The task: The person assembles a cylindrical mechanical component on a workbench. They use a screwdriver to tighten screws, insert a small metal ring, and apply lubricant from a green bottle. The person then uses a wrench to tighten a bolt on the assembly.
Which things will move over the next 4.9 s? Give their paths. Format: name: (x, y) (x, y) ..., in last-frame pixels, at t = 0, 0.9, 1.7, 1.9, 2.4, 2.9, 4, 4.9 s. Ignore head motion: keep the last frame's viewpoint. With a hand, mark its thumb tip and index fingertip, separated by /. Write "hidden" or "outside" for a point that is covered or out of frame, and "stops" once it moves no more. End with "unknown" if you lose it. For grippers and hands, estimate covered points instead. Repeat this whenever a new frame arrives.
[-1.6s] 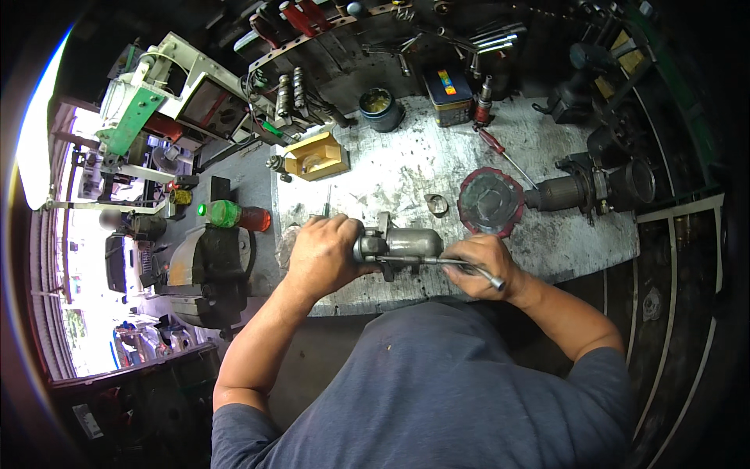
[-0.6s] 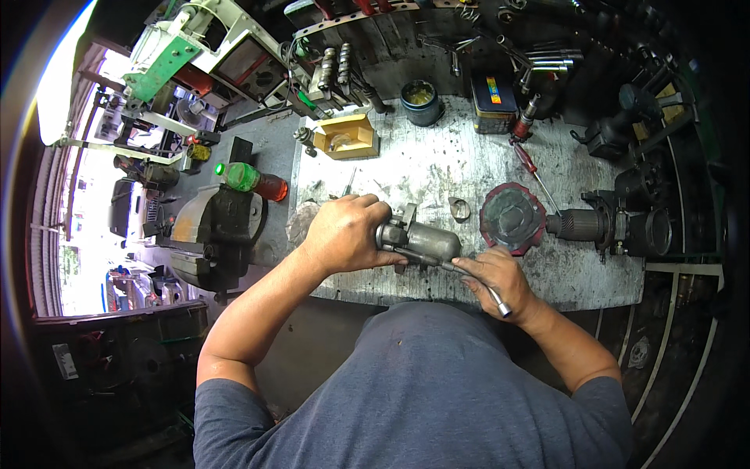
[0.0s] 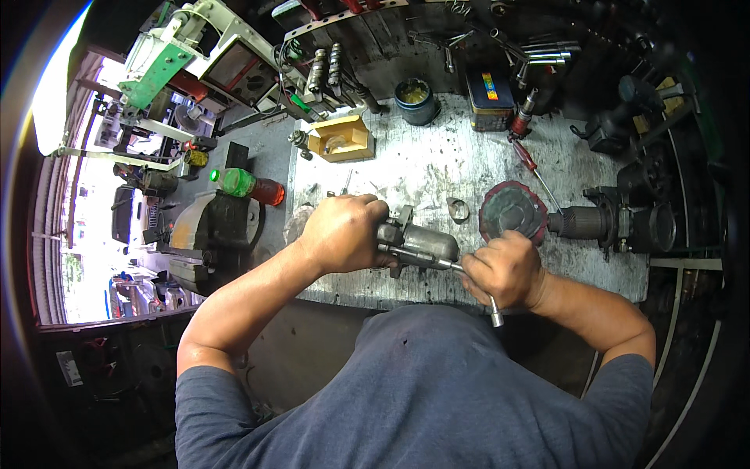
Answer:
Y-shaped socket wrench: (475, 271) (471, 242) (475, 245) (471, 246) (480, 238) (476, 237) (470, 247) (495, 202)
left hand: (388, 259)/(374, 223) (387, 263)/(399, 219) (386, 266)/(384, 227) (389, 265)/(381, 233) (389, 263)/(387, 226) (385, 262)/(392, 220) (394, 270)/(391, 235) (381, 257)/(381, 208)
right hand: (464, 275)/(470, 262) (480, 254)/(472, 238) (471, 251)/(462, 234) (464, 251)/(473, 252) (463, 249)/(460, 254) (468, 240)/(454, 223) (456, 248)/(468, 260) (502, 211)/(498, 187)

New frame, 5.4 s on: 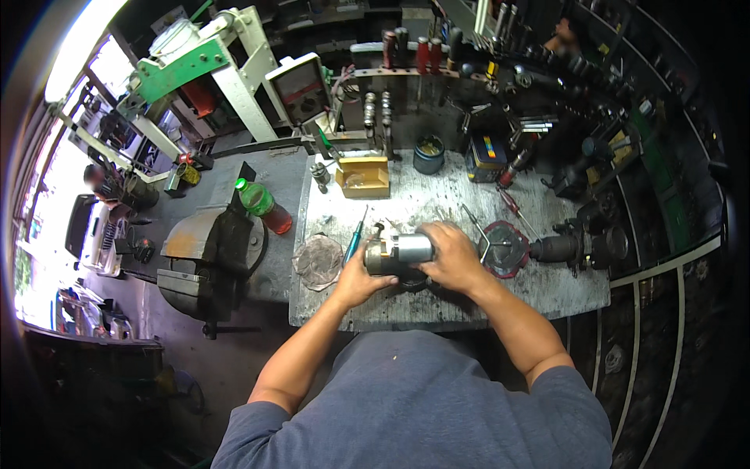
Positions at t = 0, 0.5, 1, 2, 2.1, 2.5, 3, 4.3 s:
starter motor with solenoid: (398, 254) (406, 246) (414, 256) (418, 262) (417, 261) (410, 262) (420, 267) (422, 263)
left hand: (398, 284)/(370, 239) (409, 277)/(391, 213) (419, 278)/(406, 211) (441, 254)/(438, 247) (440, 255)/(435, 248) (435, 250)/(434, 247) (427, 279)/(427, 255) (333, 222)/(328, 218)
right hand: (411, 267)/(415, 226) (419, 269)/(431, 235) (455, 257)/(454, 237) (452, 257)/(451, 262) (451, 260)/(451, 263) (445, 259)/(444, 261) (444, 279)/(447, 258) (372, 329)/(375, 324)

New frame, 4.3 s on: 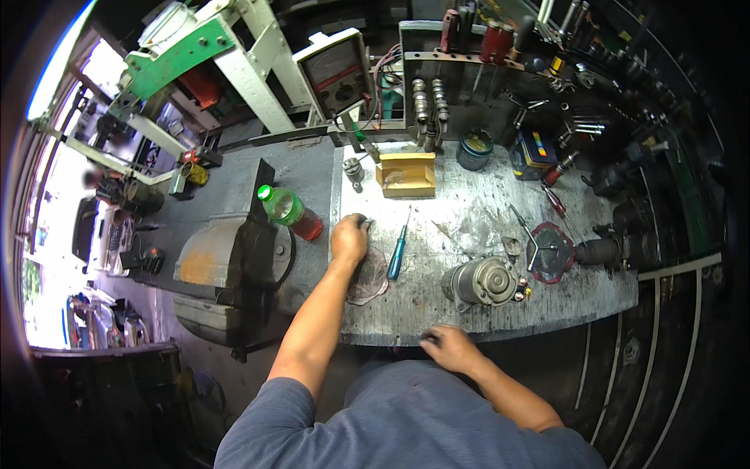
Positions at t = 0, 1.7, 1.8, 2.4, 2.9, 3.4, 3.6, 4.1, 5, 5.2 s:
small clear plastic parts bag: (364, 223) (373, 295) (372, 298) (380, 275) (390, 262) (386, 366) (396, 385) (508, 354) (535, 276) (527, 273)
left hand: (368, 223)/(362, 218) (361, 290)/(361, 285) (360, 290)/(361, 285) (375, 259)/(371, 263) (388, 240)/(388, 246) (384, 339)/(386, 347) (398, 360)/(397, 370) (517, 333)/(508, 344) (509, 265)/(491, 249) (499, 271)/(490, 258)
right hand: (420, 343)/(422, 335) (377, 294)/(374, 285) (377, 295)/(373, 285) (378, 273)/(382, 274) (391, 261)/(393, 260) (390, 372)/(387, 361) (403, 397)/(398, 388) (513, 359)/(512, 352) (544, 281)/(540, 279) (532, 278)/(528, 266)

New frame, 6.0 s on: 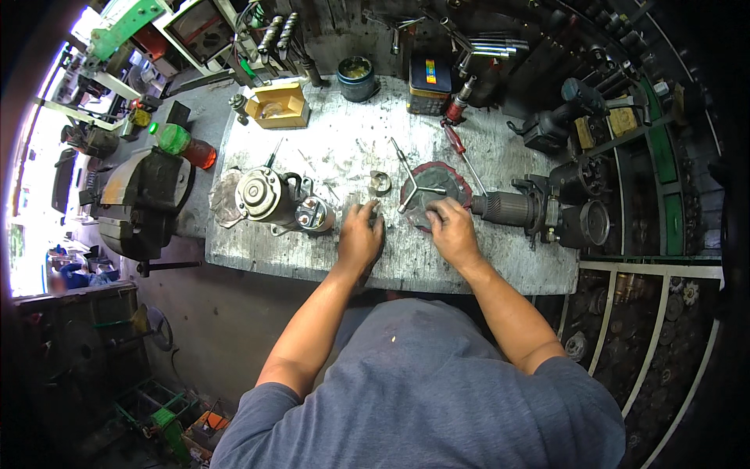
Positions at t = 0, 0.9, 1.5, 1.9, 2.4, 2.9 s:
small clear plastic parts bag: (427, 215) (435, 195) (439, 201) (439, 201) (439, 201) hidden
small metal washer: hidden (414, 215) (411, 216) (415, 215) (413, 223) (312, 203)
left hand: (378, 218)/(372, 202) (376, 216)/(370, 215) (346, 269)/(345, 263) (330, 266)/(328, 258) (310, 262)/(310, 254) (303, 264)/(302, 255)
right hand: (429, 214)/(429, 207) (446, 199)/(447, 183) (413, 230)/(412, 225) (417, 231)/(421, 226) (408, 227)/(408, 219) (323, 198)/(320, 189)

